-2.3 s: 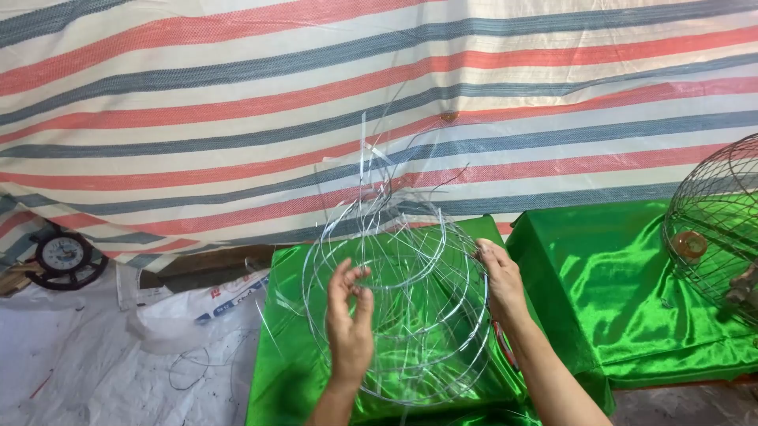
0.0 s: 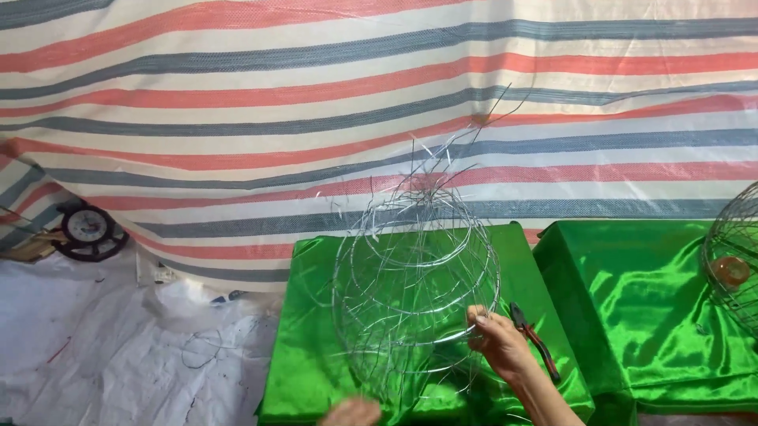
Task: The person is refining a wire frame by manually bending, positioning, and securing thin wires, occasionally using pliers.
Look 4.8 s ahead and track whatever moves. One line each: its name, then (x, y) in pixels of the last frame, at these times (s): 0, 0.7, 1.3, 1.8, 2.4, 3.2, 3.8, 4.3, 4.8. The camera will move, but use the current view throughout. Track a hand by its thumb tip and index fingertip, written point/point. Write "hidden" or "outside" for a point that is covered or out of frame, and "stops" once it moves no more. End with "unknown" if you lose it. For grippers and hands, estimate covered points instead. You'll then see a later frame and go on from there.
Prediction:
left hand: outside/(380, 402) (413, 300)/(407, 277) (421, 289)/(400, 255) (417, 289)/(403, 254) (422, 296)/(420, 278) (418, 294)/(416, 270) (410, 292)/(411, 277) (425, 290)/(425, 281) (431, 301)/(427, 289)
right hand: (474, 321)/(469, 322) (488, 326)/(492, 319) (445, 297)/(443, 283) (453, 287)/(449, 279) (464, 283)/(467, 269) (452, 270)/(440, 265) (447, 272)/(439, 270) (442, 276)/(442, 271) (442, 280)/(444, 266)

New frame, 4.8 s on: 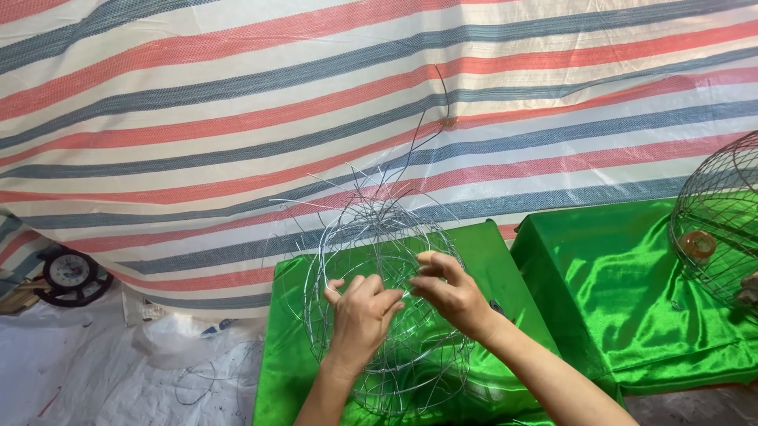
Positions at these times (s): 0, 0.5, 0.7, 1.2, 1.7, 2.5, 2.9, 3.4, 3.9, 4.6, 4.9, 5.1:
left hand: (405, 309)/(400, 298) (405, 306)/(399, 305) (406, 306)/(396, 308) (406, 311)/(407, 290) (404, 290)/(405, 296) (401, 299)/(403, 264) (398, 293)/(390, 256) (406, 328)/(396, 310) (315, 253)/(305, 231) (332, 235)/(341, 217) (333, 232)/(340, 244) (328, 231)/(340, 242)
right hand: (413, 288)/(412, 273) (418, 288)/(417, 269) (419, 287)/(421, 271) (415, 286)/(413, 278) (415, 281)/(417, 280) (415, 280)/(418, 273) (418, 272)/(419, 271) (415, 270)/(418, 268) (418, 271)/(419, 274) (417, 271)/(418, 267) (420, 277)/(422, 272) (415, 278)/(418, 273)

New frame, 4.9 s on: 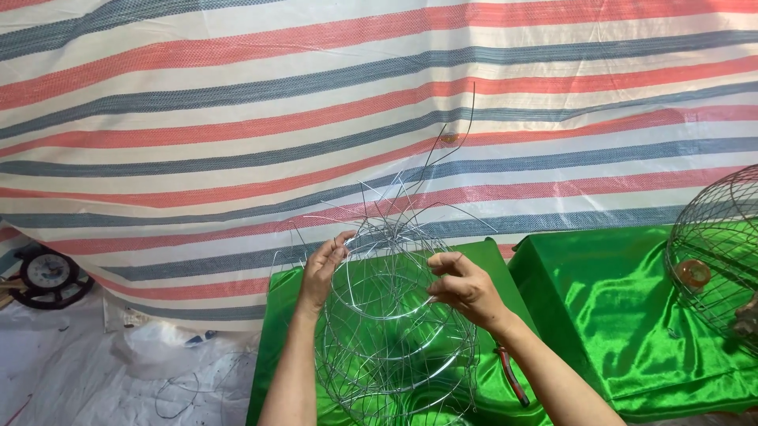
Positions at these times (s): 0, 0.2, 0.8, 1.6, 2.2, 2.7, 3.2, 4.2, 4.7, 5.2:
left hand: (340, 248)/(345, 260) (334, 246)/(345, 258) (359, 333)/(353, 321) (402, 338)/(390, 328) (418, 328)/(408, 327) (428, 325)/(422, 323) (418, 318)/(419, 309) (425, 353)/(413, 350) (430, 351)/(408, 355) (413, 344)/(394, 348)
right hand: (427, 297)/(429, 292) (422, 298)/(425, 293) (427, 309)/(434, 303) (431, 308)/(434, 297) (416, 342)/(420, 349) (415, 398)/(410, 384) (412, 347)/(424, 352) (430, 349)/(421, 342) (428, 327)/(429, 326) (447, 323)/(436, 319)

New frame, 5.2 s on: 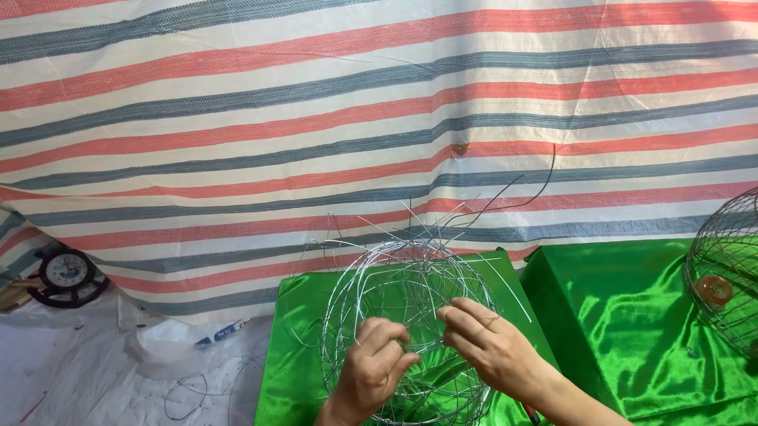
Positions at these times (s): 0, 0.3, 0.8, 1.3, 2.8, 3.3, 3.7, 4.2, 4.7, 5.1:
left hand: (421, 353)/(401, 357) (413, 349)/(400, 350) (411, 336)/(398, 338) (405, 337)/(392, 336) (386, 324)/(387, 315) (390, 350)/(397, 338) (365, 322)/(363, 316) (386, 341)/(386, 338) (388, 334)/(393, 331) (380, 338)/(379, 317)
right hand: (455, 334)/(444, 328) (442, 333)/(451, 330) (438, 334)/(439, 311) (430, 321)/(430, 322) (432, 321)/(431, 321) (429, 330)/(430, 336) (435, 320)/(435, 326) (433, 325)/(435, 331) stops

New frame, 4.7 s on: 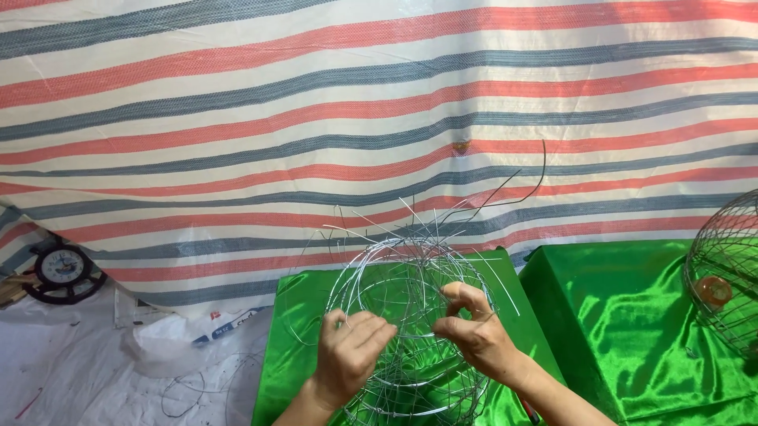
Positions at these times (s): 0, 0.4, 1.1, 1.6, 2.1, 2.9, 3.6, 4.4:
left hand: (390, 332)/(395, 330) (381, 337)/(381, 316) (394, 334)/(397, 328) (399, 330)/(396, 335) (398, 315)/(396, 318) (396, 341)/(384, 343) (389, 341)/(381, 329) (403, 342)/(401, 331)
right hand: (434, 326)/(434, 331) (435, 327)/(434, 334) (431, 333)/(445, 333) (425, 338)/(437, 333) (444, 328)/(412, 323) (409, 343)/(413, 343) (408, 335)/(428, 345) (408, 340)/(424, 349)

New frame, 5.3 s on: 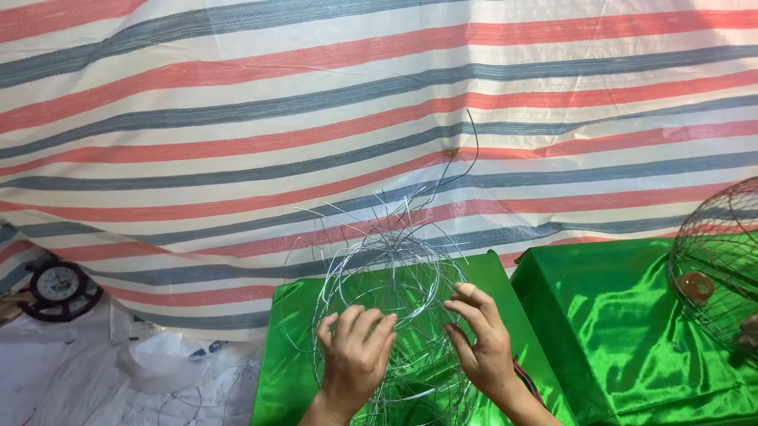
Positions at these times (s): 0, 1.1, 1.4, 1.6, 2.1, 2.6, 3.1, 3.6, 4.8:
silver wire cage frame: (394, 337) (396, 335) (394, 334) (396, 336) (392, 341) (395, 341) (395, 341) (418, 328) (402, 338)
left hand: (392, 334)/(390, 317) (420, 322)/(417, 300) (417, 322)/(413, 296) (418, 330)/(414, 297) (361, 339)/(361, 321) (371, 344)/(360, 317) (317, 285)/(311, 270) (353, 313)/(356, 309) (310, 305)/(318, 294)
right hand: (446, 325)/(447, 302) (425, 314)/(437, 299) (434, 311)/(436, 291) (444, 313)/(445, 287) (431, 341)/(427, 325) (424, 322)/(420, 307) (492, 292)/(488, 274) (468, 256)/(460, 237) (488, 287)/(476, 282)

